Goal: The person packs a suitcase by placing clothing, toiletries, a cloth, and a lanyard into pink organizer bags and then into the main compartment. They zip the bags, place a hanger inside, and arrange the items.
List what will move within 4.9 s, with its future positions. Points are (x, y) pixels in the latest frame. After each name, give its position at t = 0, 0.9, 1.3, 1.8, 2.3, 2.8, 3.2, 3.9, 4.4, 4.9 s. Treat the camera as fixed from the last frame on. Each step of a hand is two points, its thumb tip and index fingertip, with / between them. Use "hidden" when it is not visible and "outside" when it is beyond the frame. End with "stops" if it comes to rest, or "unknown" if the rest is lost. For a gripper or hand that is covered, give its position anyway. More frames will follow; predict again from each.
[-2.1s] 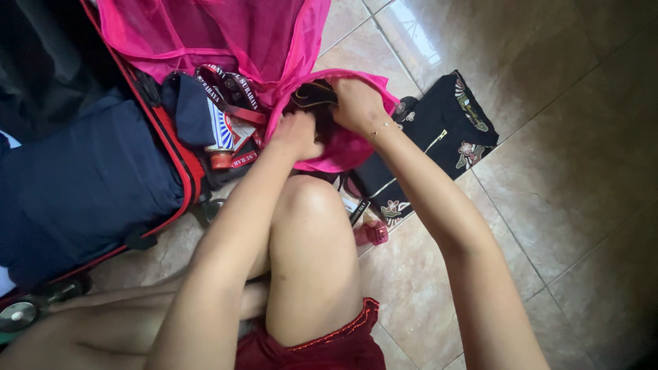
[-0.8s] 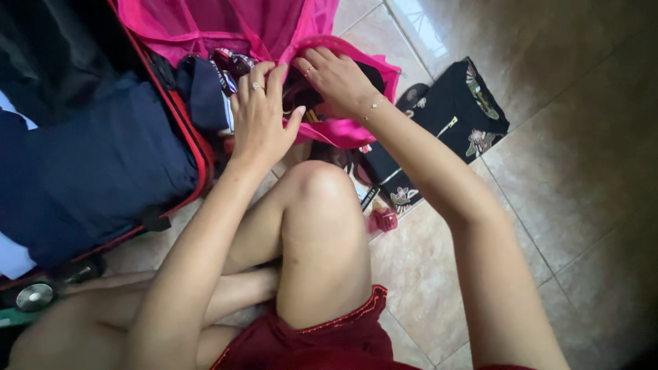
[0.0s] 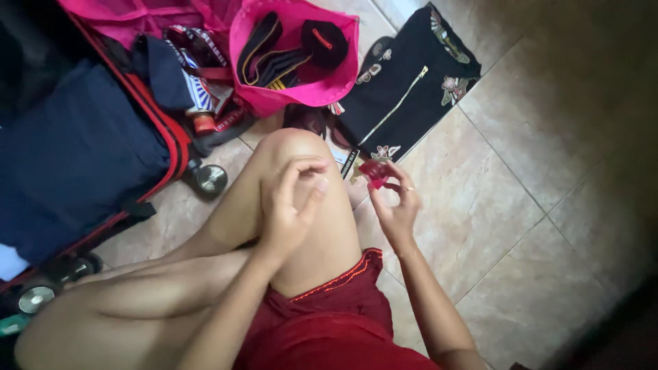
small pink organizer pouch: (294, 57) (294, 57) (291, 20) (305, 37) (305, 41) (295, 43) stops
small red box: (375, 172) (320, 177) hidden hidden hidden hidden hidden hidden hidden hidden
black name tag: (349, 163) (349, 163) (349, 163) (349, 163) (349, 163) (349, 163) (349, 163) (363, 142) (379, 140) (378, 145)
gold badge pin: (357, 177) (357, 177) (357, 177) (357, 177) (357, 177) (368, 167) (377, 159) (356, 142) (396, 127) (396, 134)
left hand: (323, 183)/(320, 168) (266, 172)/(283, 138) (307, 79)/(306, 60) (300, 95)/(299, 99) (299, 94)/(299, 101) (307, 107)/(310, 86) (276, 160)/(279, 145) (281, 181)/(286, 169) (301, 188)/(307, 175) (301, 187)/(308, 174)
right hand: (370, 185)/(389, 161) (312, 198)/(313, 155) (310, 60)/(313, 46) (321, 44)/(315, 33) (319, 46)/(318, 48) (350, 169)/(362, 153) (364, 169)/(372, 161) (355, 149)/(360, 139) (397, 132)/(375, 119) (413, 133)/(376, 125)

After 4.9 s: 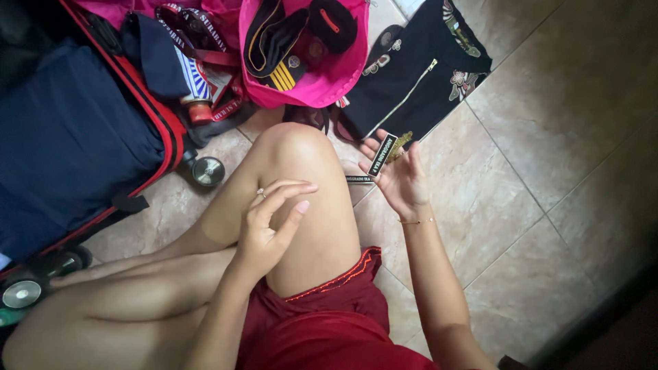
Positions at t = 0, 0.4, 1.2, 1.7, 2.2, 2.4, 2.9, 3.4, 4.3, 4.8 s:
small pink organizer pouch: (303, 49) (303, 49) (303, 49) (303, 49) (303, 38) (302, 37) (274, 26) stops
black name tag: (382, 154) (388, 171) hidden hidden hidden hidden hidden hidden hidden hidden
black name tag: (359, 179) (355, 177) (366, 174) (312, 57) stops
gold badge pin: (401, 143) (392, 167) hidden hidden hidden hidden hidden hidden hidden hidden
Brasso polish can: (196, 85) (196, 85) (196, 85) (196, 85) (196, 85) (196, 85) (196, 85) (196, 85) (230, 142) (240, 143)
left hand: (304, 203)/(311, 190) (301, 202)/(307, 189) (303, 201)/(309, 189) (266, 176)/(271, 159) (256, 178)/(263, 163) (256, 179)/(262, 164) (243, 176)/(250, 161) (188, 184)/(214, 184) (235, 169)/(196, 118) (238, 177)/(208, 131)
right hand: (420, 144)/(381, 132) (375, 172)/(377, 167) (373, 183)/(375, 181) (336, 70)/(341, 60) (346, 42)/(350, 44) (335, 22)/(341, 13) (304, 35)/(304, 17) (201, 120)/(178, 113) (205, 153)/(174, 84) (211, 107)/(184, 79)

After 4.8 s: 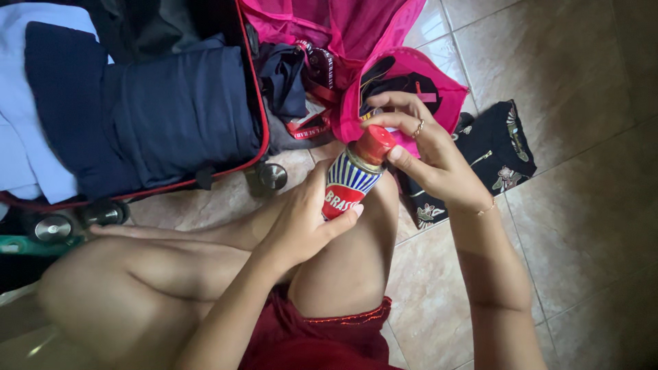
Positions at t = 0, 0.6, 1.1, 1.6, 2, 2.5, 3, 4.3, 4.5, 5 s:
small pink organizer pouch: (403, 95) (403, 95) (407, 100) (402, 102) (403, 99) (399, 116) stops
Brasso polish can: (353, 179) (481, 187) (386, 130) (378, 124) (380, 127) (382, 133) stops
navy necktie: (282, 81) (282, 81) (282, 81) (282, 81) (282, 81) (280, 71) (285, 169) outside outside outside
left hand: (359, 209)/(342, 163) (436, 208)/(432, 140) (345, 120)/(350, 87) (343, 120)/(350, 106) (356, 117)/(363, 97) (308, 98)/(279, 75) (277, 163)/(292, 135) outside outside outside/(22, 369)
right hand: (382, 155)/(365, 126) (463, 206)/(493, 156) (397, 142)/(384, 111) (393, 118)/(379, 98) (378, 123)/(372, 113) (373, 130)/(378, 105) (317, 164)/(309, 105) outside outside outside

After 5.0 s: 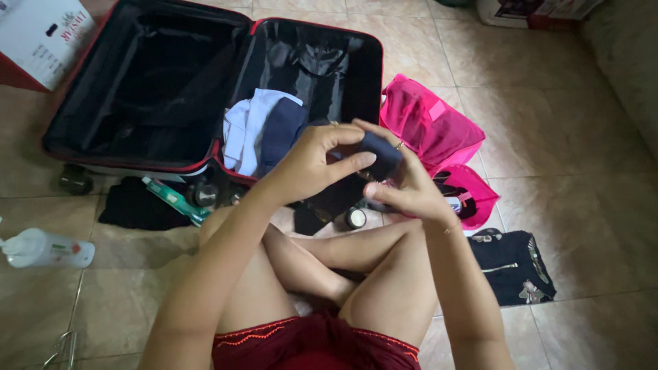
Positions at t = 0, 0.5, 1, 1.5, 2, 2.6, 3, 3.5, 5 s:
navy necktie: (355, 173) (352, 160) (339, 192) (353, 183) (358, 178) (359, 181) (344, 196) (341, 207) (338, 236)
left hand: (372, 167)/(375, 151) (330, 145)/(331, 116) (345, 185)/(350, 182) (350, 190)/(342, 176) (356, 199)/(341, 188) (327, 199)/(314, 190) (334, 206)/(325, 189) (324, 216)/(333, 198) (344, 244)/(325, 219)
right hand: (364, 192)/(361, 123) (359, 149)/(359, 123) (351, 167)/(352, 148) (354, 188)/(358, 163) (357, 167)/(366, 154) (367, 170)/(374, 166) (353, 194)/(359, 194) (342, 213)/(353, 205) (352, 240)/(347, 216)

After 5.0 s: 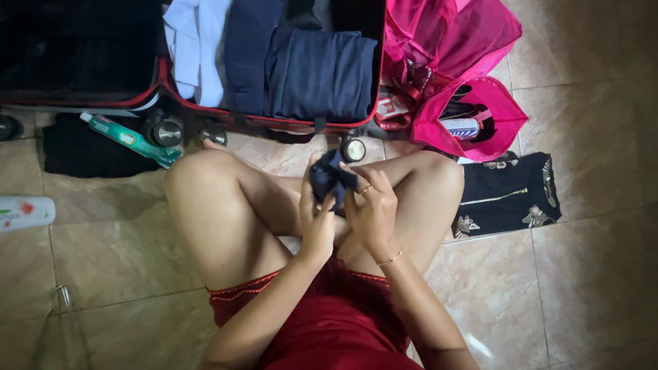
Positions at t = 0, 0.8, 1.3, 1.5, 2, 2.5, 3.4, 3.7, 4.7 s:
small pink organizer pouch: (469, 120) (469, 120) (455, 128) (463, 130) (466, 127) (474, 119) stops
navy necktie: (332, 180) (472, 169) (470, 100) (460, 108) (469, 108) stops
red ID card holder with lanyard: (392, 107) (392, 107) (392, 107) (392, 107) (392, 107) (394, 108) (364, 185) (329, 161) (267, 139)
left hand: (340, 190)/(317, 158) (470, 170)/(464, 133) (464, 79)/(467, 78) (475, 74)/(476, 77) (421, 111)/(425, 104) (387, 149)/(390, 141) (353, 208)/(358, 188) (324, 190)/(326, 168) (269, 161)/(264, 150)
right hand: (348, 187)/(342, 160) (472, 175)/(480, 176) (484, 106)/(486, 93) (476, 112)/(476, 111) (492, 97)/(490, 89) (401, 108)/(391, 100) (345, 187)/(336, 143) (334, 198)/(330, 177) (354, 239)/(353, 241)

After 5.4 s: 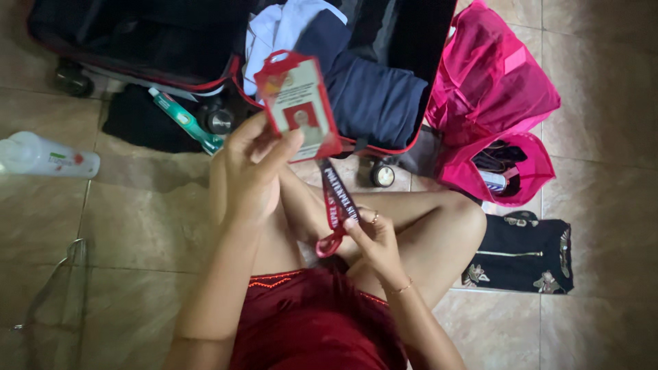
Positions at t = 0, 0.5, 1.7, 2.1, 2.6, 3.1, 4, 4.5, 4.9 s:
red ID card holder with lanyard: (298, 108) outside (351, 82) (339, 111) (370, 165) (385, 192) (380, 185) (417, 208) (474, 226)
left hand: (297, 136)/(294, 110) (282, 5)/outside (344, 105)/(336, 87) (335, 136)/(338, 120) (351, 180)/(354, 162) (364, 209)/(373, 190) (361, 196)/(365, 179) (403, 219)/(407, 211) (457, 228)/(464, 214)
right hand: (347, 219)/(340, 220) (345, 233)/(341, 237) (368, 221)/(357, 238) (442, 220)/(429, 232) (441, 209)/(417, 202) (421, 188)/(393, 173) (413, 196)/(401, 198) (430, 198)/(435, 175) (471, 231)/(472, 215)

